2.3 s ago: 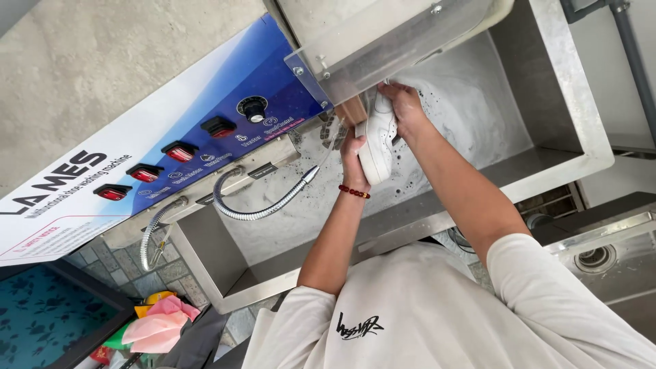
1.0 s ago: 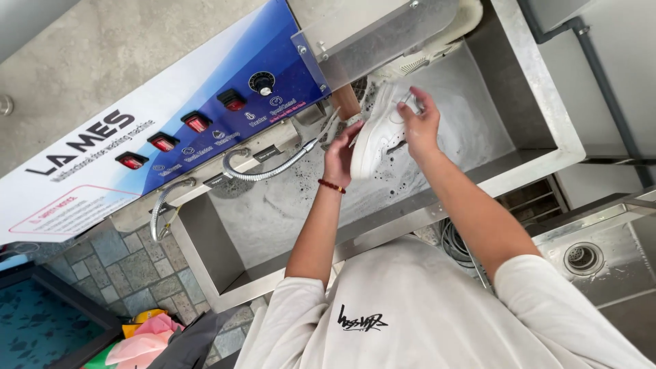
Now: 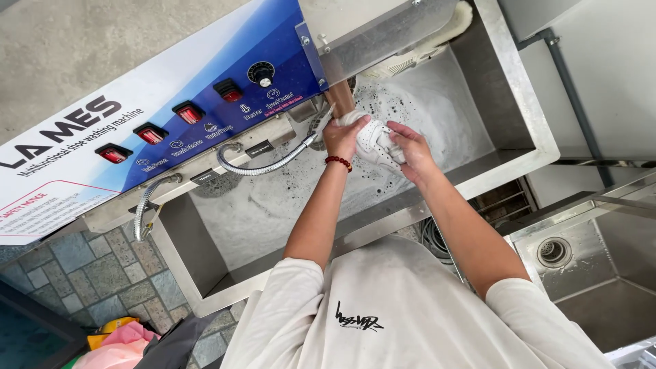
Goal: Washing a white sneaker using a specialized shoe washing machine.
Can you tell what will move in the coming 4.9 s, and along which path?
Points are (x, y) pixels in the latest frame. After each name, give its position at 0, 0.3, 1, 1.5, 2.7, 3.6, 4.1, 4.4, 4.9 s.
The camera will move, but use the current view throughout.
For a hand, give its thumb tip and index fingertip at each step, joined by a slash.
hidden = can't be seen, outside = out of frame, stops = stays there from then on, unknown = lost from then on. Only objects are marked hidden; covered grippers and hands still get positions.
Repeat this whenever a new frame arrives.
white sneaker: (375, 141) (373, 145) (382, 147) (365, 152) (348, 123) (340, 114) (340, 110) (358, 122) (425, 142)
left hand: (368, 116)/(355, 112) (363, 116)/(349, 109) (376, 136)/(370, 105) (361, 147)/(355, 120) (366, 122)/(332, 117) (353, 114)/(333, 106) (352, 110)/(325, 104) (368, 130)/(333, 110) (366, 157)/(370, 142)
right hand: (391, 134)/(386, 124) (387, 148)/(384, 126) (410, 139)/(409, 123) (389, 159)/(417, 149) (351, 142)/(374, 111) (343, 137)/(368, 98) (343, 134)/(366, 94) (357, 138)/(377, 100) (466, 138)/(448, 111)

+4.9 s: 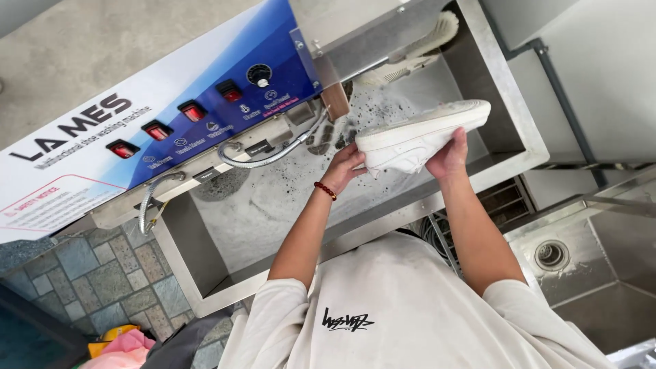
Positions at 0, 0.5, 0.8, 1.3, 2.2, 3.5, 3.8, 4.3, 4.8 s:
white sneaker: (418, 138) (406, 136) (390, 132) (367, 147) (381, 117) (345, 142) (332, 149) (383, 163) (359, 129)
left hand: (362, 153)/(367, 140) (384, 197)/(366, 160) (386, 194)/(361, 153) (350, 163)/(343, 149) (360, 112)/(363, 111) (320, 138)/(317, 132) (316, 153)/(303, 141) (341, 129)/(355, 123) (330, 112)/(347, 102)
right hand: (456, 132)/(441, 108) (466, 117)/(409, 98) (439, 112)/(391, 101) (388, 125)/(407, 118) (399, 94)/(415, 99) (360, 121)/(364, 118) (353, 127)/(354, 120) (410, 139)/(376, 144) (343, 142)/(368, 113)

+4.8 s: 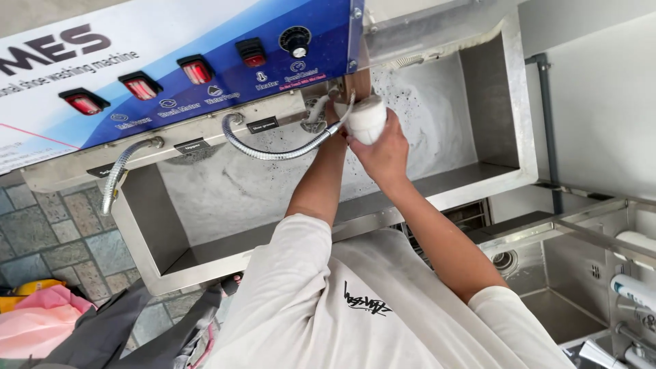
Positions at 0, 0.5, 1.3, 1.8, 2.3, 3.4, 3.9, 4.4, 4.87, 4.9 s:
white sneaker: (365, 118) (360, 115) (389, 146) (390, 161) (343, 173) (293, 215) (242, 244) (245, 233) (181, 248) (178, 246)
long flexible metal spray hose: (273, 156) (273, 156) (273, 156) (273, 156) (273, 156) (273, 156) (273, 156) (273, 156) (253, 144) (246, 142)
left hand: (330, 89)/(351, 81) (327, 95)/(348, 83) (339, 105)/(355, 96) (333, 115)/(354, 106) (280, 164)/(278, 142) (255, 208)/(213, 183) (176, 256)/(172, 231) (205, 246)/(191, 219) (162, 248)/(141, 240) (158, 249)/(137, 243)
right hand: (351, 134)/(387, 105) (342, 129)/(377, 111) (392, 192)/(432, 159) (402, 212)/(436, 183) (372, 214)/(392, 169) (336, 239)/(345, 218) (282, 247)/(304, 231) (284, 238)/(311, 204) (237, 155)/(258, 158) (234, 157)/(254, 161)

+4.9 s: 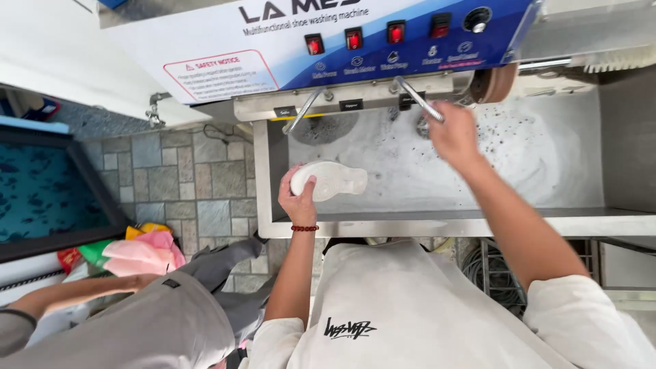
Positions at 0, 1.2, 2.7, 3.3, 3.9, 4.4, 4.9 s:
white sneaker: (328, 180) (305, 182) (355, 161) (360, 158) (357, 157) (361, 167) (360, 163)
long flexible metal spray hose: (422, 103) (367, 114) (395, 111) stops
left hand: (313, 178)/(301, 168) (299, 176)/(294, 164) (337, 135)/(352, 135) (333, 124)/(349, 124) (333, 119)/(346, 116) (337, 119)/(348, 115) (341, 116)/(346, 116)
right hand: (420, 106)/(426, 117) (325, 111)/(324, 108) (354, 191)/(364, 182) (361, 178)/(370, 166) (373, 149)/(366, 143) (360, 158)/(356, 151) (368, 152)/(360, 145)

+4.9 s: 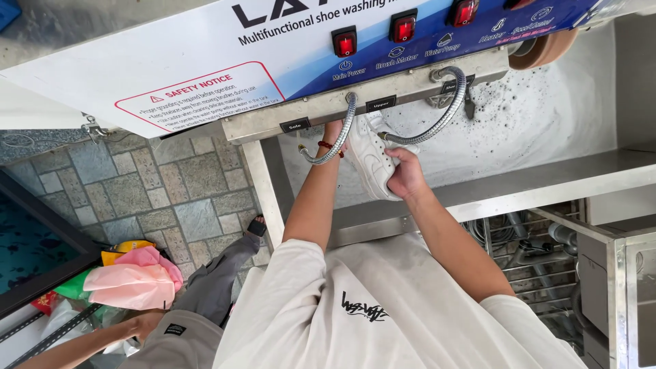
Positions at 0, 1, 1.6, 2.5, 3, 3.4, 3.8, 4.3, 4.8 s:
white sneaker: (373, 156) (359, 140) (352, 126) (350, 118) (347, 120) (347, 124) (356, 133) (361, 135) (360, 129)
left hand: (337, 100)/(341, 96) (332, 100)/(340, 92) (330, 106)/(329, 94) (321, 108)/(322, 94) (348, 114)/(337, 94) (356, 126)/(340, 98) (357, 124)/(332, 106) (355, 127)/(332, 119) (367, 125)/(360, 103)
right hand: (388, 150)/(374, 140) (374, 115)/(374, 114) (354, 118)/(354, 109) (349, 118)/(350, 92) (354, 113)/(355, 93) (364, 117)/(365, 105) (354, 114)/(357, 100) (366, 112)/(365, 97) (364, 113)/(360, 98)

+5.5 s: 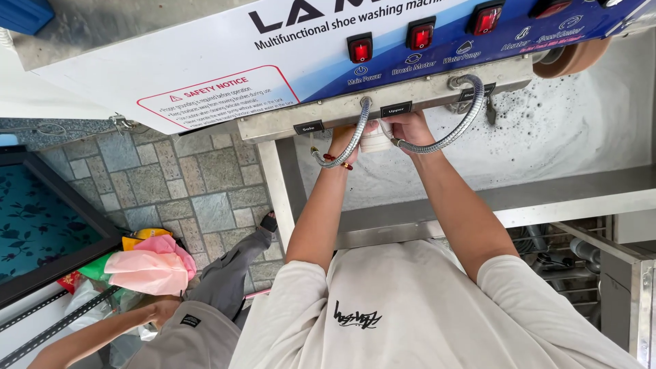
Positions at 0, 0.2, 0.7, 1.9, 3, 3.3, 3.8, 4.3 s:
white sneaker: (375, 137) (377, 140) (378, 140) (383, 152) (378, 151) (377, 153) (369, 136) (367, 129)
left hand: (376, 126)/(368, 104) (377, 126)/(369, 106) (377, 124)/(366, 100) (384, 150)/(382, 129) (367, 129)/(374, 124) (367, 129)/(372, 124) (353, 107)/(351, 95) (350, 99)/(352, 95)
right hand: (387, 117)/(387, 100) (389, 117)/(387, 101) (390, 112)/(390, 93) (393, 156)/(400, 140) (377, 164)/(375, 143) (378, 158)/(391, 130) (379, 122)/(377, 117) (379, 108)/(378, 98)

